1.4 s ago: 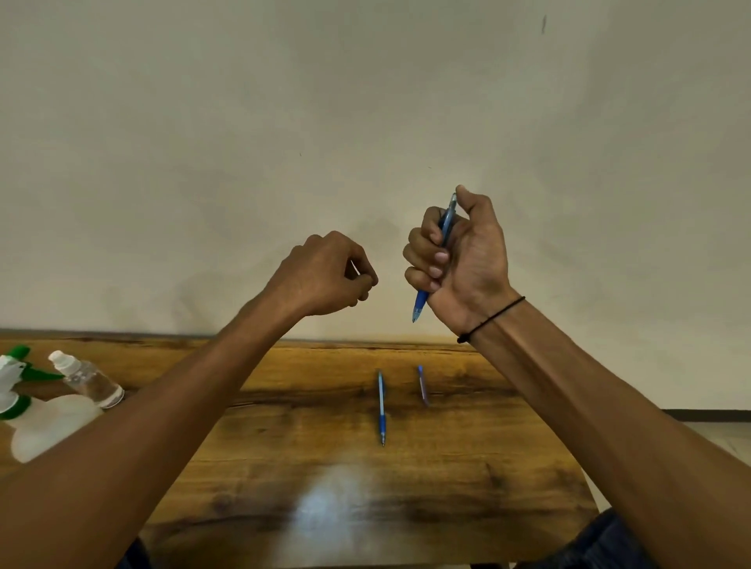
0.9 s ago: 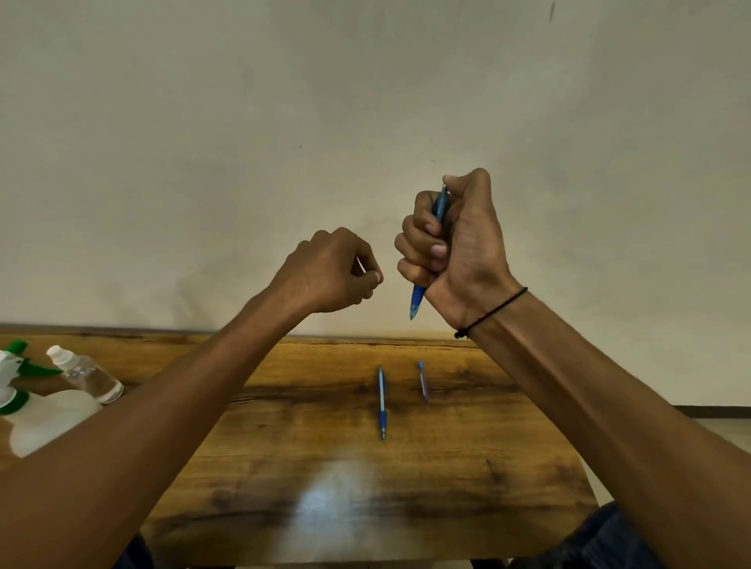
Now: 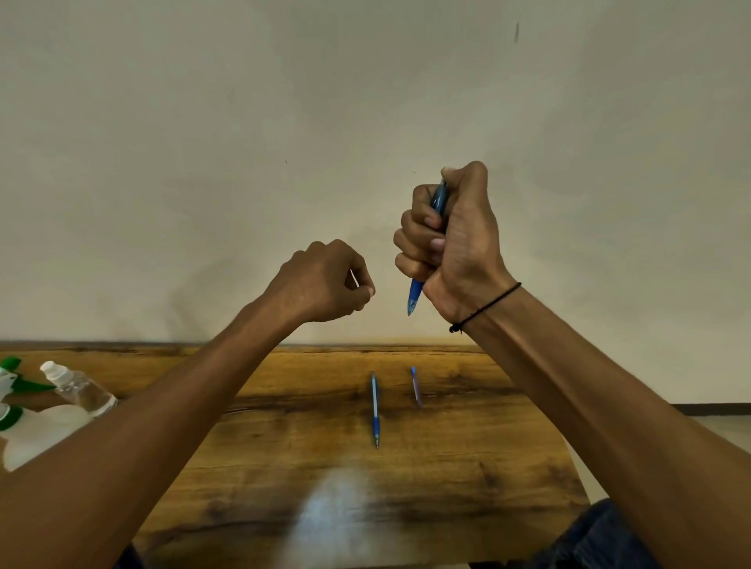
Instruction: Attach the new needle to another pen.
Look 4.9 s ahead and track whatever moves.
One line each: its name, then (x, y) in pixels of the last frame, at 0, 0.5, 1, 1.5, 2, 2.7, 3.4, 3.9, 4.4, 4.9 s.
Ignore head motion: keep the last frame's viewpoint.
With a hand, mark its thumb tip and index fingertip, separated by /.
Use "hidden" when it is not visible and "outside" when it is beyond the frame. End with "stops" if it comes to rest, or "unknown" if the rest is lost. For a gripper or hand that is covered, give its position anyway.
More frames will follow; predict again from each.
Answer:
blue click pen: (427, 246) (432, 243) (432, 246) (439, 238) (443, 235) (441, 235) (443, 235) stops
right hand: (444, 176)/(442, 225) (451, 170)/(447, 219) (450, 171)/(442, 214) (480, 161)/(455, 234) (485, 166)/(465, 229) (485, 166)/(462, 228) (485, 173)/(464, 227) (482, 178)/(462, 231) (478, 175)/(460, 229) (477, 184)/(455, 227)

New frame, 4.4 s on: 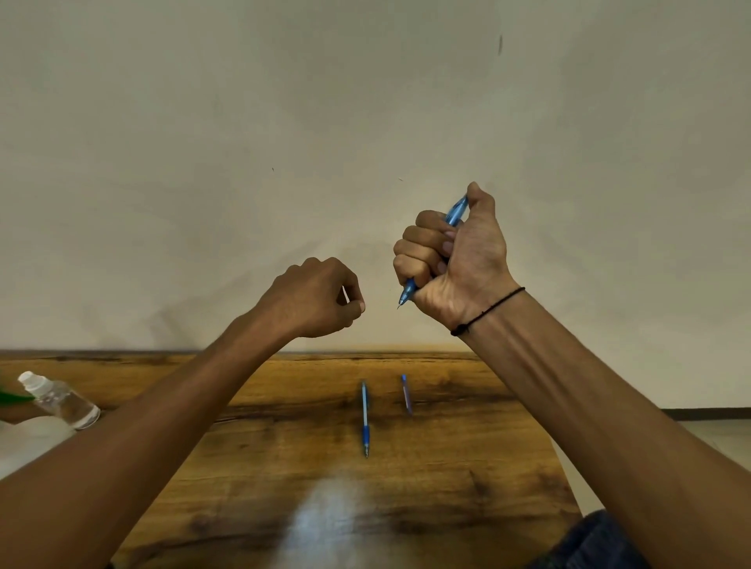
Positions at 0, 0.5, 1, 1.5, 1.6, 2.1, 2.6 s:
blue click pen: (434, 250) (434, 252) (419, 273) (394, 288) (393, 306) (387, 389) (388, 409)
left hand: (362, 301)/(359, 306) (365, 301)/(361, 304) (402, 287)/(404, 309) (387, 314)/(392, 328) (380, 326)/(376, 335) (361, 338)/(346, 334) (362, 336)/(348, 331)
right hand: (471, 186)/(453, 240) (470, 195)/(448, 238) (424, 238)/(400, 250) (392, 286)/(396, 282) (388, 302)/(395, 299) (384, 371)/(396, 351) (380, 400)/(401, 357)

